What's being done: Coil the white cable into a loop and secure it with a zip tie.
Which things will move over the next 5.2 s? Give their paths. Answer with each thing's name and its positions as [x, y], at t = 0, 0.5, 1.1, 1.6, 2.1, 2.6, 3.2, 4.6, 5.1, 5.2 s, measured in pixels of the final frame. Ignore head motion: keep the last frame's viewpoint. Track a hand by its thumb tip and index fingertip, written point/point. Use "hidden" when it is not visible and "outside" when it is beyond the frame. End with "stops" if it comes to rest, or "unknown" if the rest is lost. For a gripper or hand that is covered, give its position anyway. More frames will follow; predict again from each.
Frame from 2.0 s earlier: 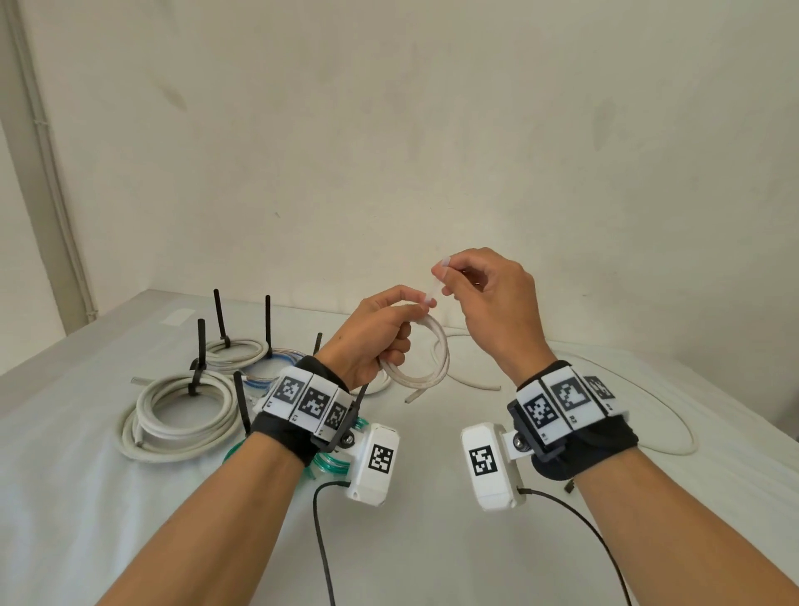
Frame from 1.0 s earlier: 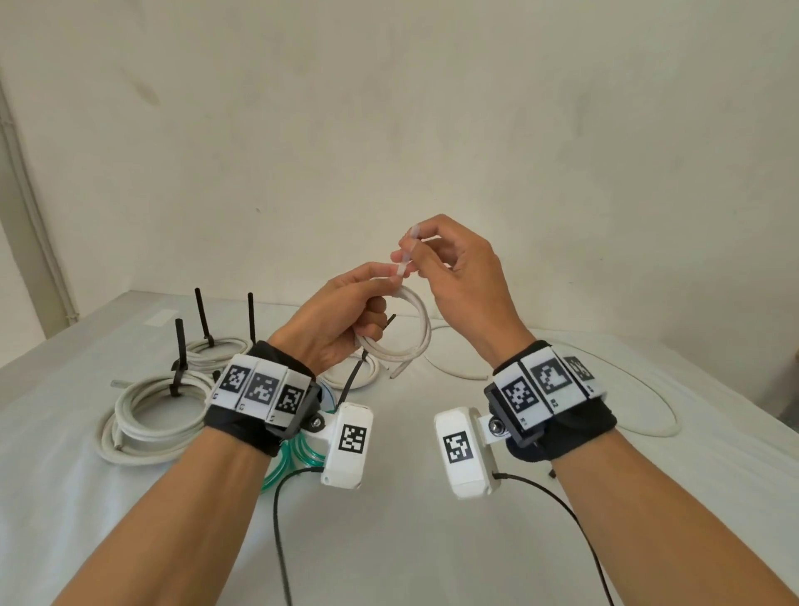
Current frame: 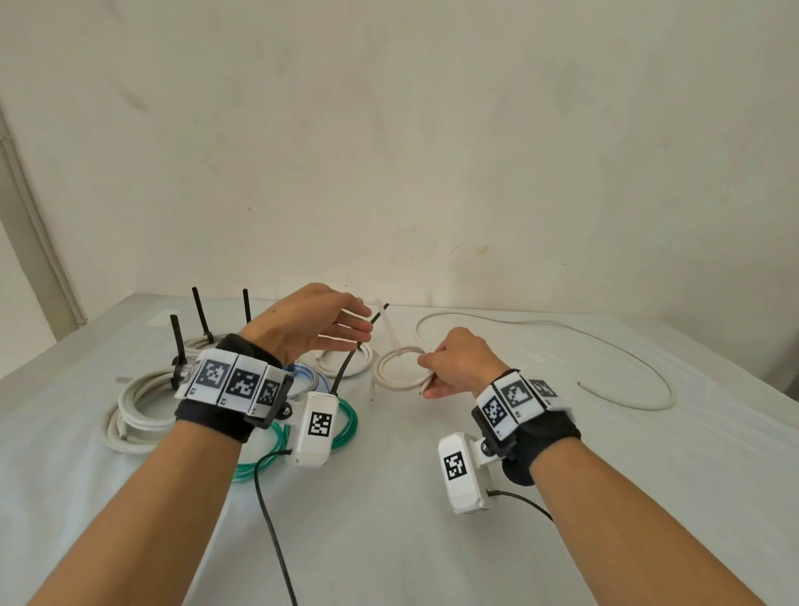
small coiled white cable: [403, 369] [399, 391] stops
white zip tie: [390, 331] [385, 349] hidden hidden hidden hidden hidden hidden hidden hidden
long white cable: [581, 331] [581, 331] [551, 326] [540, 339] [550, 325] [541, 305] [425, 278] [425, 290] [413, 280] [418, 280]
left hand: [356, 303]/[368, 318] [349, 296]/[361, 309] [390, 299]/[393, 328] [378, 285]/[389, 289] [388, 250]/[403, 255] [423, 254]/[436, 249] [422, 231]/[433, 256] [435, 263]/[442, 254] [407, 244]/[403, 245] [413, 256]/[411, 241]
right hand: [422, 362]/[430, 368] [451, 362]/[455, 356] [414, 322]/[417, 326] [426, 281]/[430, 276] [463, 244]/[468, 231] [461, 240]/[458, 235] [438, 248]/[436, 248] [441, 257]/[445, 286] [438, 257]/[435, 262] [449, 253]/[446, 262]

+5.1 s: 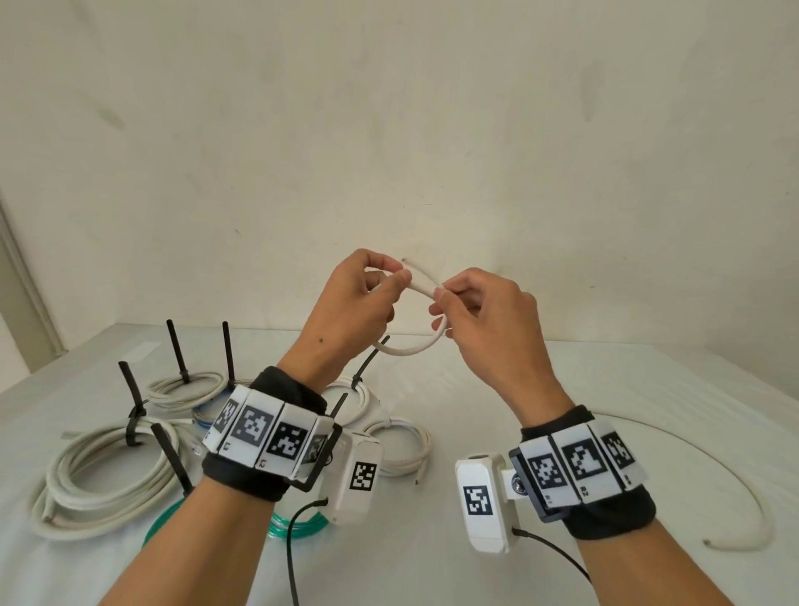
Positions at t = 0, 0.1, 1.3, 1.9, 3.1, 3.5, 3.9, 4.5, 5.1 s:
long white cable: [409, 319] [416, 318] [430, 354] [430, 335] [426, 340] [429, 342] [418, 294] [388, 275] [390, 276]
left hand: [404, 272]/[400, 273] [410, 287]/[409, 269] [423, 317]/[445, 330] [423, 303]/[439, 321] [428, 291]/[428, 305] [427, 298]/[434, 317] [401, 259]/[392, 266] [354, 227]/[368, 236] [408, 270]/[403, 281]
right hand: [442, 288]/[439, 294] [455, 283]/[452, 294] [454, 292]/[437, 292] [445, 273]/[433, 305] [448, 275]/[431, 311] [442, 283]/[446, 323] [456, 277]/[439, 293] [435, 324]/[406, 304] [447, 303]/[428, 301]

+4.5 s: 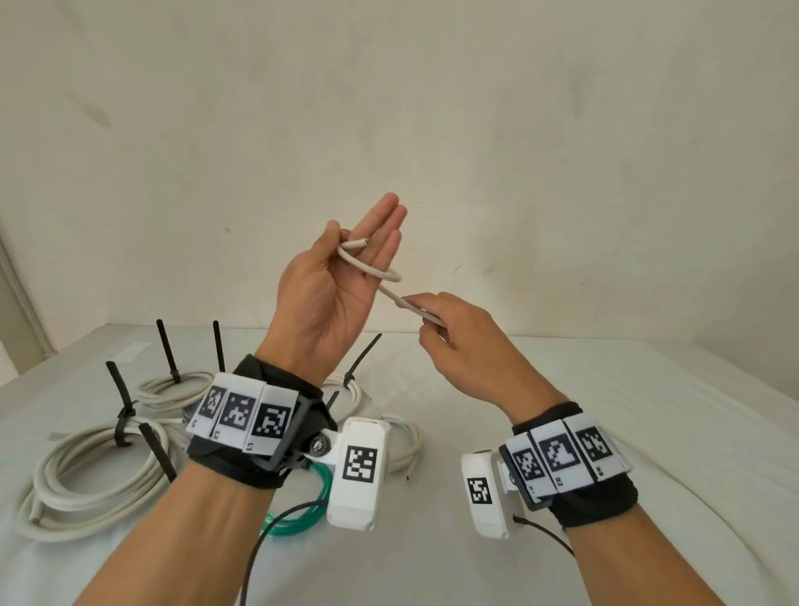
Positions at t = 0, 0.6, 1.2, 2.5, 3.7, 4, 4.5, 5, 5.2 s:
long white cable: [377, 272] [379, 274] [416, 304] [394, 285] [396, 286] [381, 282] [415, 321] [416, 327] [420, 327]
left hand: [342, 225]/[355, 234] [397, 268]/[392, 278] [417, 250]/[413, 305] [359, 248]/[355, 276] [373, 257]/[381, 267] [367, 268]/[373, 270] [419, 284]/[407, 300] [406, 284]/[390, 298] [411, 288]/[390, 302]
right hand: [425, 321]/[396, 302] [436, 300]/[417, 298] [452, 270]/[434, 259] [416, 301]/[429, 333] [406, 298]/[429, 299] [376, 293]/[386, 287] [431, 280]/[445, 265] [440, 286]/[420, 304] [446, 277]/[429, 301]

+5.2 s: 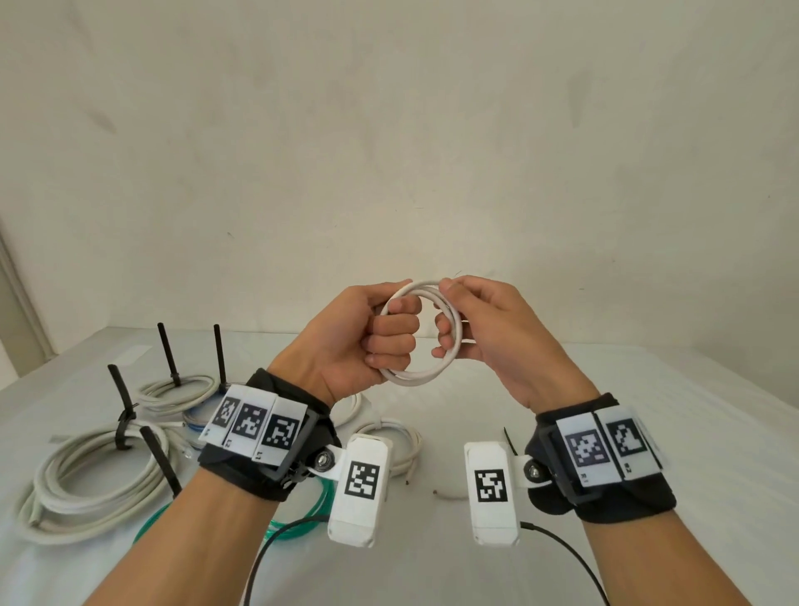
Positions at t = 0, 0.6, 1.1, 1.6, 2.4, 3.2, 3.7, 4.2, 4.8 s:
long white cable: [419, 332] [412, 319] [411, 316] [413, 322] [406, 306] [359, 267] [380, 278] [406, 307] [398, 319]
left hand: [411, 294]/[390, 307] [395, 272]/[379, 295] [395, 263]/[368, 296] [399, 298]/[386, 301] [386, 244]/[366, 283] [313, 236]/[310, 258] [337, 248]/[329, 270] [373, 260]/[371, 278] [407, 310]/[423, 347]
right hand: [445, 282]/[428, 306] [451, 281]/[435, 298] [429, 291]/[443, 298] [436, 295]/[432, 295] [444, 288]/[429, 312] [441, 308]/[445, 270] [498, 297]/[475, 297] [419, 350]/[412, 359] [400, 297]/[400, 327]

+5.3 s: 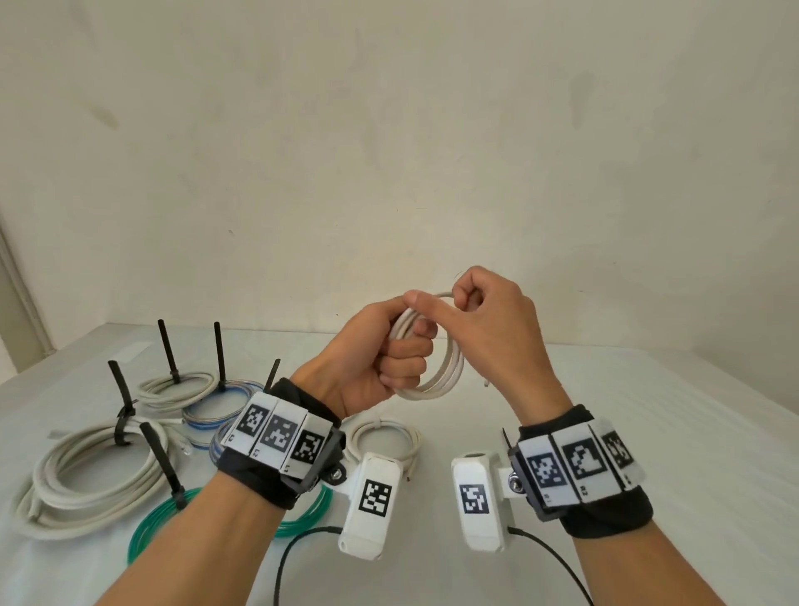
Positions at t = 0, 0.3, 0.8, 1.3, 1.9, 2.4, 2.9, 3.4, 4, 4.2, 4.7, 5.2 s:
long white cable: [427, 346] [417, 330] [423, 317] [459, 311] [457, 306] [442, 342] [426, 326] [460, 321] [570, 355] [580, 361] [511, 344] [469, 369]
black zip tie: [506, 437] [506, 437] [506, 437] [506, 437] [506, 437] [506, 437] [506, 437] [506, 437] [506, 437] [572, 488] [518, 381] [447, 298]
left hand: [425, 302]/[416, 331] [404, 270]/[391, 310] [403, 268]/[393, 305] [446, 307]/[466, 322] [442, 328]/[449, 327] [439, 270]/[447, 323] [392, 282]/[387, 317] [423, 297]/[438, 319] [547, 488]/[556, 481] [534, 485]/[535, 481] [486, 363]/[492, 366] [438, 332]/[440, 337]
right hand: [414, 292]/[459, 310] [441, 291]/[423, 311] [453, 271]/[440, 298] [503, 266]/[480, 296] [495, 249]/[478, 293] [437, 274]/[446, 323] [444, 281]/[428, 315] [497, 274]/[489, 314] [605, 300]/[593, 338] [613, 310]/[599, 348] [521, 325]/[525, 345] [481, 303]/[467, 334]

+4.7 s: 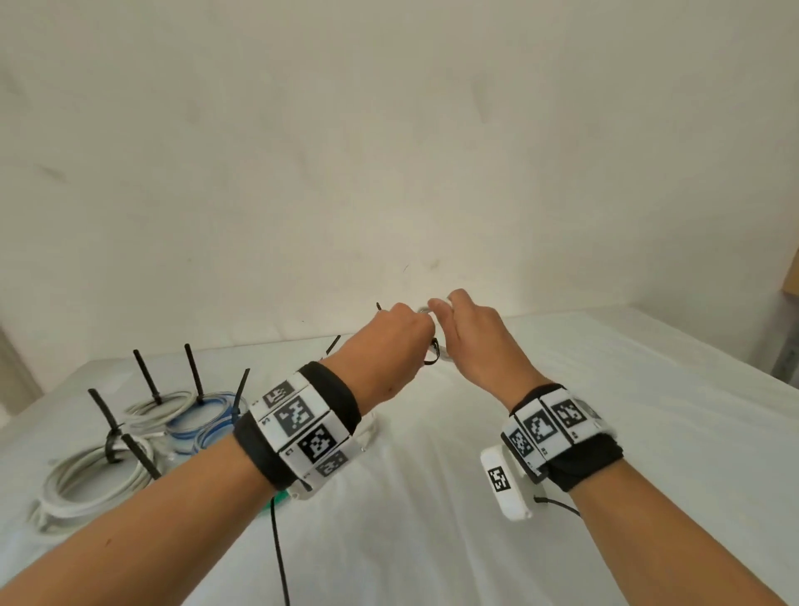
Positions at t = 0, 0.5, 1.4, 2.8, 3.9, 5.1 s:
long white cable: [431, 322] [392, 348] [370, 332] [358, 335] [355, 338] [358, 345]
black zip tie: [432, 351] [357, 292] [351, 303] [335, 319] [335, 319] [342, 289]
left hand: [412, 341]/[418, 343] [363, 322]/[363, 326] [344, 274]/[350, 267] [336, 295]/[341, 295] [334, 300]/[334, 299] [354, 294]/[351, 294]
right hand: [435, 305]/[443, 321] [396, 292]/[388, 319] [371, 283]/[365, 297] [350, 294]/[348, 309] [346, 298]/[349, 314] [365, 289]/[360, 312]

